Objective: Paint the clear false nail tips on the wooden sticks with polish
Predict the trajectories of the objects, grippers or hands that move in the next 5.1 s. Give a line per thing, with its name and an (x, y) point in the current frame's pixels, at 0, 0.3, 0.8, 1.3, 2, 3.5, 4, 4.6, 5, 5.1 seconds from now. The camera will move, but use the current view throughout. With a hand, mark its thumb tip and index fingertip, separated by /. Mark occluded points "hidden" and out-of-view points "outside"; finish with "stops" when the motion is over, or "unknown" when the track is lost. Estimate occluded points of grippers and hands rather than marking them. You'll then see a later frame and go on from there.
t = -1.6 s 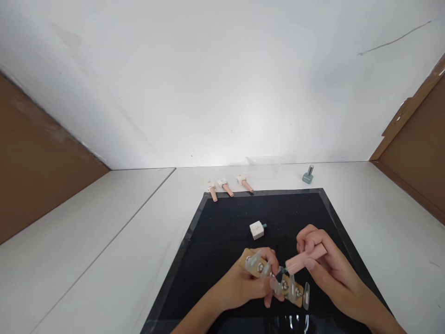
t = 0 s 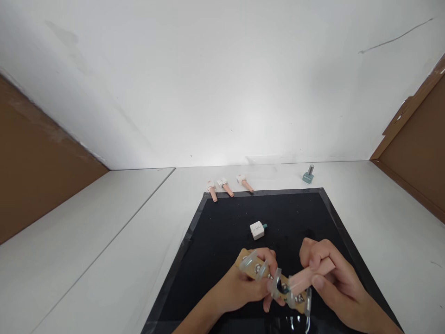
pink nail polish brush cap: (309, 276) (307, 277) (309, 283) (312, 281) (318, 272) (313, 276) (308, 278) (310, 280) (309, 280) (310, 269)
left hand: (277, 283)/(273, 282) (279, 285)/(274, 283) (281, 286)/(274, 285) (289, 294)/(277, 287) (282, 294)/(278, 285) (271, 289)/(271, 286) (273, 285)/(272, 281) (275, 281)/(273, 277) (277, 282)/(273, 278) (278, 283)/(274, 280)
right hand: (318, 273)/(312, 276) (316, 274)/(311, 278) (317, 280)/(312, 282) (318, 279)/(315, 284) (319, 269)/(317, 276) (321, 274)/(314, 275) (318, 276)/(311, 277) (320, 281)/(312, 280) (318, 280)/(311, 280) (318, 272)/(312, 276)

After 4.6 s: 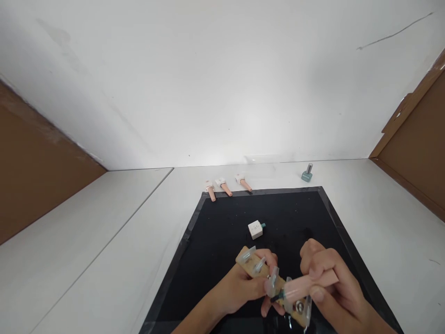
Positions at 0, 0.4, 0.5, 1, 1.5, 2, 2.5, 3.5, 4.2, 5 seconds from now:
wooden stand with clear nail tips: (273, 287) (273, 287) (274, 288) (265, 265) (257, 266) (257, 271) (259, 274) (257, 273) (259, 276) (257, 277)
pink nail polish brush cap: (309, 285) (307, 285) (308, 272) (311, 233) (299, 238) (310, 239) (310, 250) (303, 264) (301, 262) (304, 275)
left hand: (273, 284)/(271, 280) (275, 285)/(271, 281) (276, 287)/(271, 282) (269, 266)/(264, 266) (279, 271)/(273, 258) (282, 278)/(272, 272) (283, 281)/(272, 274) (283, 285)/(273, 276) (285, 292)/(275, 282) (276, 291)/(272, 282)
right hand: (319, 286)/(311, 284) (317, 285)/(310, 285) (317, 276)/(311, 279) (317, 224)/(315, 236) (305, 226)/(306, 242) (314, 229)/(309, 234) (323, 244)/(310, 256) (299, 259)/(297, 269) (295, 255)/(297, 274) (300, 279)/(302, 284)

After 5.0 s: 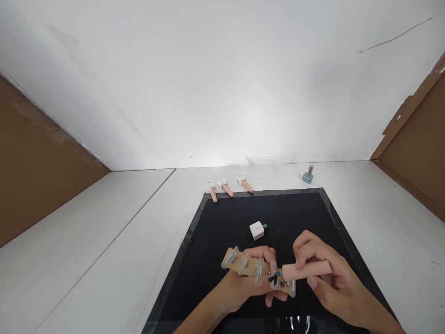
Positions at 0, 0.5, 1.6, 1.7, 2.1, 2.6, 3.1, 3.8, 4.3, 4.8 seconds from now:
wooden stand with clear nail tips: (259, 272) (259, 276) (262, 281) (263, 282) (263, 278) (252, 260) (253, 260) (295, 227) (293, 240) (288, 237)
pink nail polish brush cap: (305, 270) (317, 250) (306, 265) (310, 258) (315, 241) (302, 239) (298, 242) (343, 209) (319, 221) (320, 221)
white square nail polish bottle: (257, 230) (257, 230) (257, 230) (257, 230) (257, 230) (257, 230) (257, 230) (257, 230) (257, 230) (246, 220)
left hand: (277, 285)/(273, 277) (269, 296)/(272, 285) (274, 297)/(274, 290) (275, 297)/(275, 289) (280, 296)/(275, 284) (272, 266)/(264, 267) (272, 261)/(265, 263) (265, 277)/(258, 264) (251, 252)/(248, 230) (245, 229)/(242, 227)
right hand: (300, 273)/(302, 278) (324, 245)/(308, 251) (308, 260)/(298, 264) (312, 259)/(302, 262) (318, 238)/(305, 239) (284, 285)/(287, 252) (284, 274)/(287, 259) (325, 228)/(334, 216) (311, 244)/(318, 232) (319, 243)/(317, 229)

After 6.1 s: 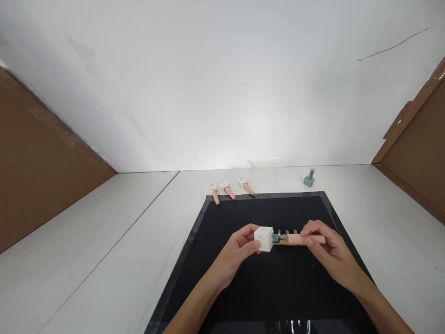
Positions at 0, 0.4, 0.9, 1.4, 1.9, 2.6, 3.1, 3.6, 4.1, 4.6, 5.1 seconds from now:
pink nail polish brush cap: (305, 239) (300, 240) (299, 239) (296, 241) (296, 242) (307, 233) (307, 234) (307, 237) (297, 242) (297, 240) (305, 235)
white square nail polish bottle: (264, 238) (266, 241) (269, 244) (269, 246) (269, 250) (268, 246) (267, 246) (266, 246) (270, 251) (267, 245) (263, 242)
left hand: (267, 239)/(268, 239) (269, 244)/(269, 240) (270, 249)/(261, 245) (270, 255)/(256, 250) (269, 259)/(258, 250) (267, 254)/(254, 247) (267, 254)/(253, 247) (266, 254)/(254, 247) (268, 258)/(255, 249) (267, 251)/(252, 247) (264, 249)/(252, 247)
right hand: (303, 235)/(299, 241) (301, 241)/(298, 241) (302, 239)/(298, 242) (300, 241)/(293, 243) (299, 233)/(291, 242) (316, 226)/(306, 231) (314, 226)/(305, 232) (314, 227)/(304, 235) (303, 238)/(295, 242) (305, 241)/(289, 242) (315, 236)/(303, 237)

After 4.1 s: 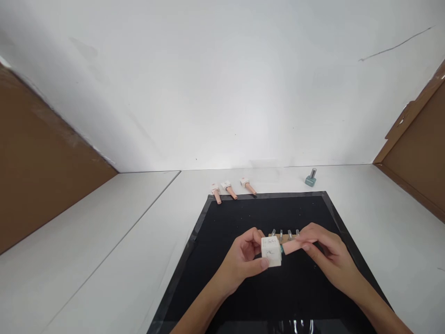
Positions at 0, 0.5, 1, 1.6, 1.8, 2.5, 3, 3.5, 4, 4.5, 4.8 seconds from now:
pink nail polish brush cap: (298, 244) (298, 242) (306, 237) (313, 241) (310, 244) (309, 248) (311, 244) (310, 243) (316, 238) (321, 227) (322, 226)
white square nail polish bottle: (271, 251) (269, 246) (265, 245) (264, 242) (269, 242) (274, 244) (280, 244) (280, 246) (265, 232) (261, 231) (258, 230)
left hand: (270, 259)/(257, 251) (269, 253)/(254, 248) (266, 251)/(254, 248) (258, 240)/(267, 243) (263, 240)/(271, 246) (270, 244)/(266, 248) (274, 244)/(270, 248) (274, 247)/(270, 248) (265, 234)/(264, 228) (269, 238)/(257, 228) (265, 236)/(256, 228)
right hand: (305, 240)/(296, 243) (306, 243)/(291, 245) (316, 238)/(304, 239) (323, 244)/(309, 245) (324, 245)/(307, 249) (320, 245)/(301, 251) (322, 239)/(307, 247) (318, 234)/(308, 245) (324, 230)/(311, 236) (330, 223)/(317, 226) (331, 220)/(318, 221)

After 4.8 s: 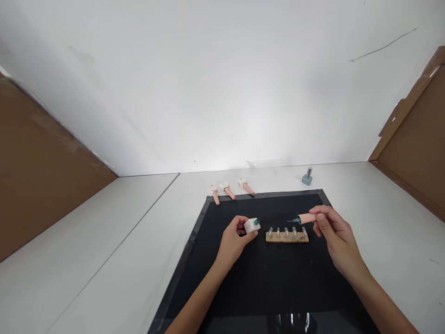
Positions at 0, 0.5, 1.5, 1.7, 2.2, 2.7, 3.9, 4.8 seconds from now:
wooden stand with clear nail tips: (287, 237) (287, 237) (280, 230) (276, 231) (258, 241) (265, 260) (269, 266) (268, 270)
pink nail polish brush cap: (311, 218) (311, 216) (299, 216) (298, 215) (292, 216) (288, 239) (291, 249) (294, 241)
white square nail polish bottle: (252, 225) (247, 223) (243, 219) stops
left hand: (259, 231)/(251, 224) (249, 229)/(249, 212) (268, 236)/(257, 214) (268, 237)/(263, 219) (262, 230)/(258, 235) (266, 256)/(262, 257) (276, 266)/(266, 264) (269, 270)/(266, 268)
right hand: (318, 212)/(308, 214) (317, 211)/(308, 213) (295, 219)/(301, 213) (291, 220)/(296, 213) (294, 216)/(292, 216) (294, 236)/(288, 230) (293, 241)/(295, 254) (296, 237)/(297, 250)

